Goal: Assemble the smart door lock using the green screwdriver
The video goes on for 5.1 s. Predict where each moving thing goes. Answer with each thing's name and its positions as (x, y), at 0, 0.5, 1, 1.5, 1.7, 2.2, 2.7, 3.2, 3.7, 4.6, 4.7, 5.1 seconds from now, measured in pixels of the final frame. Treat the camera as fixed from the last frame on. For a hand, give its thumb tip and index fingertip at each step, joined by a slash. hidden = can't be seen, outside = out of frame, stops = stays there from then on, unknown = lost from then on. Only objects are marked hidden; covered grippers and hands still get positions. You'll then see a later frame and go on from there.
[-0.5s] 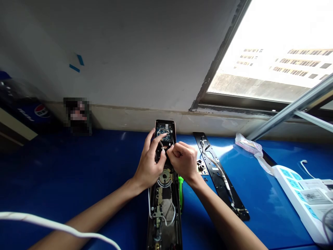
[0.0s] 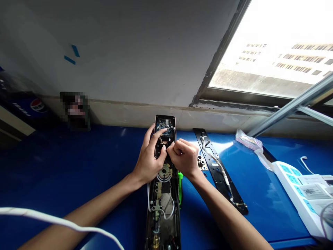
green and black screwdriver: (180, 183) (180, 183) (182, 185) (215, 131) (218, 117) (209, 121) (221, 130) (233, 136) (231, 143) (237, 161) (238, 154) (234, 153)
left hand: (164, 146)/(167, 130) (164, 147)/(167, 131) (166, 147)/(169, 131) (161, 144)/(162, 125) (162, 147)/(162, 124) (162, 149)/(166, 130) (169, 155)/(172, 136) (171, 154)/(172, 139) (171, 155)/(173, 140) (174, 157)/(175, 141) (174, 158)/(175, 140) (173, 156)/(172, 131)
right hand: (173, 145)/(183, 158) (178, 143)/(183, 147) (179, 177)/(184, 177) (207, 134)/(205, 123) (209, 117)/(219, 100) (198, 124)/(203, 103) (200, 130)/(199, 114) (203, 136)/(202, 123) (189, 140)/(200, 135) (197, 157)/(186, 141) (199, 148)/(191, 141) (201, 149)/(194, 135)

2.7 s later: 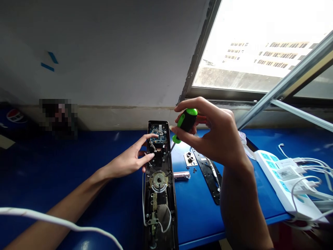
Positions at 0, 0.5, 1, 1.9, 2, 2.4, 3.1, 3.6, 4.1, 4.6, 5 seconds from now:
green and black screwdriver: (182, 128) (187, 131) (186, 137) (185, 149) (189, 145) (189, 144) (186, 144) stops
left hand: (156, 154)/(159, 136) (158, 153)/(159, 139) (159, 155)/(160, 140) (161, 156)/(162, 141) (161, 157)/(162, 140) (160, 155)/(159, 132) (160, 158)/(164, 154) (161, 160)/(165, 156) (160, 159)/(166, 153) stops
right hand: (177, 129)/(175, 114) (179, 133)/(177, 122) (167, 138)/(177, 133) (175, 153)/(163, 140) (176, 145)/(169, 139) (179, 145)/(171, 134) (179, 144)/(174, 135) (182, 147)/(172, 132) (178, 146)/(177, 138) (177, 143)/(177, 138) (181, 144)/(174, 133)

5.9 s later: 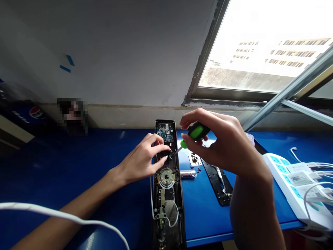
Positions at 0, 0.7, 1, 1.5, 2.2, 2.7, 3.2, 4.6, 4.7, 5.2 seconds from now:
green and black screwdriver: (192, 135) (214, 128) (224, 135) (228, 144) (233, 145) (223, 140) (179, 126) (168, 136) (172, 138) (173, 139)
left hand: (166, 157)/(172, 151) (168, 155)/(172, 153) (181, 162)/(183, 164) (187, 156)/(189, 162) (186, 158)/(189, 164) (189, 153)/(193, 153) (152, 160)/(157, 148) (155, 166)/(163, 153) (155, 166)/(163, 154) (157, 167)/(161, 148)
right hand: (188, 138)/(183, 129) (214, 128)/(213, 115) (220, 136)/(213, 124) (222, 148)/(217, 137) (228, 148)/(226, 143) (219, 145)/(212, 130) (175, 131)/(173, 112) (162, 139)/(162, 127) (161, 141)/(165, 131) (164, 141)/(163, 132)

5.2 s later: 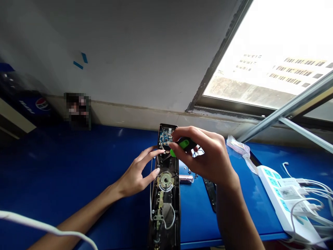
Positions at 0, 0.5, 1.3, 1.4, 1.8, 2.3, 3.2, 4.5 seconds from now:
green and black screwdriver: (181, 147) (181, 146) (188, 148) (187, 149) stops
right hand: (171, 148)/(172, 140) (175, 144)/(171, 136) (176, 149)/(175, 140) (180, 149)/(172, 138) (177, 148)/(168, 141) (179, 149)/(174, 139) (179, 152)/(173, 140) (181, 152)/(174, 140)

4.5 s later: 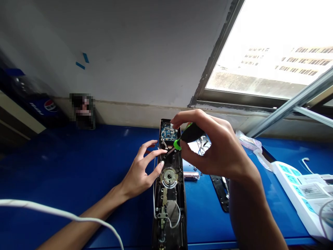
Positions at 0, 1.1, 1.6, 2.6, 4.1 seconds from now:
green and black screwdriver: (186, 138) (214, 131) (229, 136) (239, 140) (196, 129)
left hand: (161, 162)/(166, 153) (165, 157)/(169, 155) (197, 158)/(198, 167) (191, 152)/(193, 158) (172, 158)/(176, 138)
right hand: (182, 141)/(173, 127) (212, 135)/(207, 115) (226, 139)/(214, 123) (235, 142)/(222, 125) (180, 130)/(188, 120)

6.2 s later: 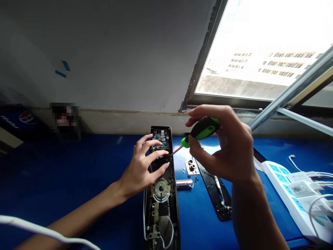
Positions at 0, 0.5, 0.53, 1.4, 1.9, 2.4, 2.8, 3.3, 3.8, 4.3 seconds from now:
green and black screwdriver: (195, 135) (184, 150) (183, 151) (219, 137) (220, 146) (219, 146) (201, 134) (167, 124) (170, 125) (177, 125)
left hand: (164, 163)/(168, 155) (160, 162)/(167, 160) (160, 162)/(167, 160) (178, 166)/(182, 166) (183, 160)/(185, 165) (183, 160)/(185, 165) (159, 153)/(168, 151) (147, 155)/(153, 152) (149, 152)/(155, 149) (150, 152)/(154, 153)
right hand: (194, 142)/(189, 117) (185, 154)/(170, 138) (184, 156)/(168, 140) (218, 143)/(207, 121) (221, 148)/(204, 131) (217, 149)/(203, 131) (199, 139)/(200, 113) (167, 128)/(161, 106) (170, 131)/(163, 109) (176, 129)/(171, 105)

